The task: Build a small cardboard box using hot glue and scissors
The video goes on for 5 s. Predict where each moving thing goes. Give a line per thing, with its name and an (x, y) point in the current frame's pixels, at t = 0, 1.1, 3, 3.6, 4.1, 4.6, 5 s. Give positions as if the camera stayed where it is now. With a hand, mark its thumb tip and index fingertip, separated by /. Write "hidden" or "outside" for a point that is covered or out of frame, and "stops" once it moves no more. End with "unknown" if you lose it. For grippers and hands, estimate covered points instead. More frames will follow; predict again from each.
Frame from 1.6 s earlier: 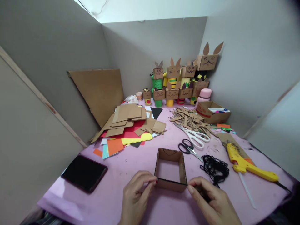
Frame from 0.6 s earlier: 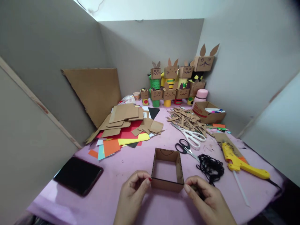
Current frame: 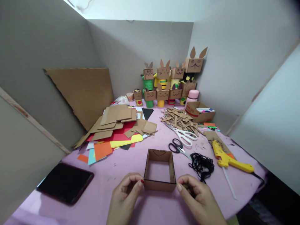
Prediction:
small open cardboard box frame: (160, 170) (160, 169) (166, 174) stops
left hand: (143, 179)/(142, 184) (155, 190)/(161, 183) (155, 204)/(156, 210) (156, 200)/(158, 206) unknown
right hand: (179, 184)/(177, 192) (184, 186)/(183, 194) (189, 183)/(189, 190) (188, 180)/(188, 187) (190, 176)/(188, 183) (188, 178)/(187, 185) (188, 179)/(187, 186)

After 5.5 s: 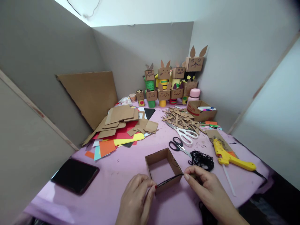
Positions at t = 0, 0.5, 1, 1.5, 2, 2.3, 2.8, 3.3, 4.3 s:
left hand: (152, 188)/(157, 189) (150, 183)/(155, 192) (152, 184)/(157, 189) (150, 184)/(155, 188) (150, 187)/(155, 188) (150, 186)/(154, 187) (150, 188)/(154, 187) (151, 188)/(155, 187) (152, 197)/(147, 187)
right hand: (185, 174)/(184, 180) (185, 174)/(184, 180) (185, 174)/(184, 179) (185, 173)/(184, 179) (184, 171)/(183, 177) (185, 172)/(184, 179) (185, 173)/(184, 179) (185, 173)/(184, 179) (196, 178)/(193, 177)

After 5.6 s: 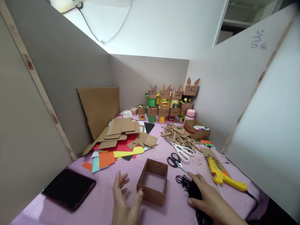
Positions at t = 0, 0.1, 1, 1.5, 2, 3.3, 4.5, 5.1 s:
small open cardboard box frame: (153, 181) (153, 181) (153, 181) (156, 177) (155, 164) (157, 164) (157, 157) (159, 159)
bundle of black yarn: (193, 190) (188, 193) (194, 125) stops
left hand: (138, 186)/(118, 170) (136, 167)/(117, 154) (140, 149)/(138, 143) (144, 188)/(149, 151) (146, 166)/(142, 144) unknown
right hand: (191, 197)/(186, 175) (191, 203)/(184, 193) unknown

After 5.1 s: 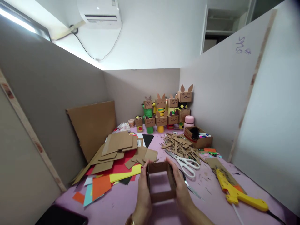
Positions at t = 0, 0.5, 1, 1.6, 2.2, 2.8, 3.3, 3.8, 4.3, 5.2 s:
small open cardboard box frame: (161, 182) (171, 224) (169, 222) outside outside outside outside outside outside outside
left hand: (143, 167)/(149, 161) (141, 216)/(146, 189) (148, 208)/(149, 190) (145, 215)/(149, 198) outside/(150, 201) outside outside/(159, 216) outside/(152, 208) outside/(147, 204) outside/(151, 202)
right hand: (176, 168)/(168, 160) (198, 204)/(183, 184) (188, 210)/(182, 187) (190, 210)/(183, 186) (200, 223)/(188, 191) outside/(208, 197) outside/(207, 197) outside/(192, 195) outside/(190, 199) outside/(187, 200)

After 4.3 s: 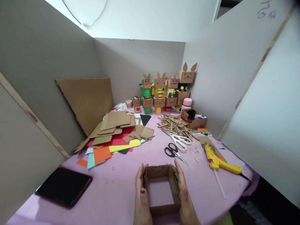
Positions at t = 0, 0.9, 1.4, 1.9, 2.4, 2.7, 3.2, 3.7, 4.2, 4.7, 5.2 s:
small open cardboard box frame: (161, 189) (162, 191) (164, 191) (162, 192) (162, 191) (163, 192) (163, 193) (153, 152) (149, 139) (151, 141) (144, 138)
black-handled scissors: (174, 152) (174, 152) (174, 152) (174, 152) (174, 152) (174, 152) (174, 152) (174, 152) (172, 148) (171, 138) (165, 134)
large white-handled scissors: (179, 139) (179, 139) (179, 139) (179, 139) (179, 139) (179, 139) (179, 139) (179, 139) (179, 139) (168, 133) (169, 130)
left hand: (139, 186)/(141, 167) (135, 183)/(144, 166) (136, 182)/(146, 165) (137, 183)/(143, 166) (137, 183)/(145, 167) (137, 182)/(144, 167) (151, 211)/(142, 169) (153, 164)/(131, 136) (148, 139)/(130, 131) (147, 140)/(133, 133) (139, 136)/(130, 133)
right hand: (185, 187)/(178, 164) (187, 184)/(175, 165) (183, 182)/(172, 166) (181, 180)/(171, 165) (181, 179)/(171, 164) unknown

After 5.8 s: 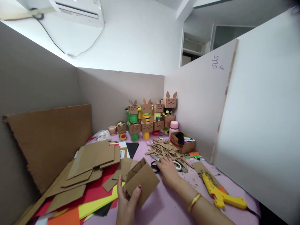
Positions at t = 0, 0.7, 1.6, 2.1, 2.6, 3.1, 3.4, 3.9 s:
small open cardboard box frame: (141, 181) (135, 180) (153, 187) (155, 189) (157, 189) (160, 189) (159, 192) (157, 180)
black-handled scissors: (157, 167) (157, 187) hidden hidden hidden hidden hidden hidden
left hand: (136, 181)/(120, 174) (140, 192)/(108, 181) (149, 207)/(125, 175) (150, 209)/(126, 175) (147, 211)/(125, 176) (137, 191)/(145, 185) (139, 189)/(146, 185) (151, 210)/(134, 180)
right hand: (158, 169)/(157, 165) (165, 183)/(157, 185) (165, 190)/(159, 163) (167, 195)/(160, 161) (171, 189)/(163, 158) (174, 174)/(163, 163) (173, 176)/(163, 163) (169, 168)/(156, 173)

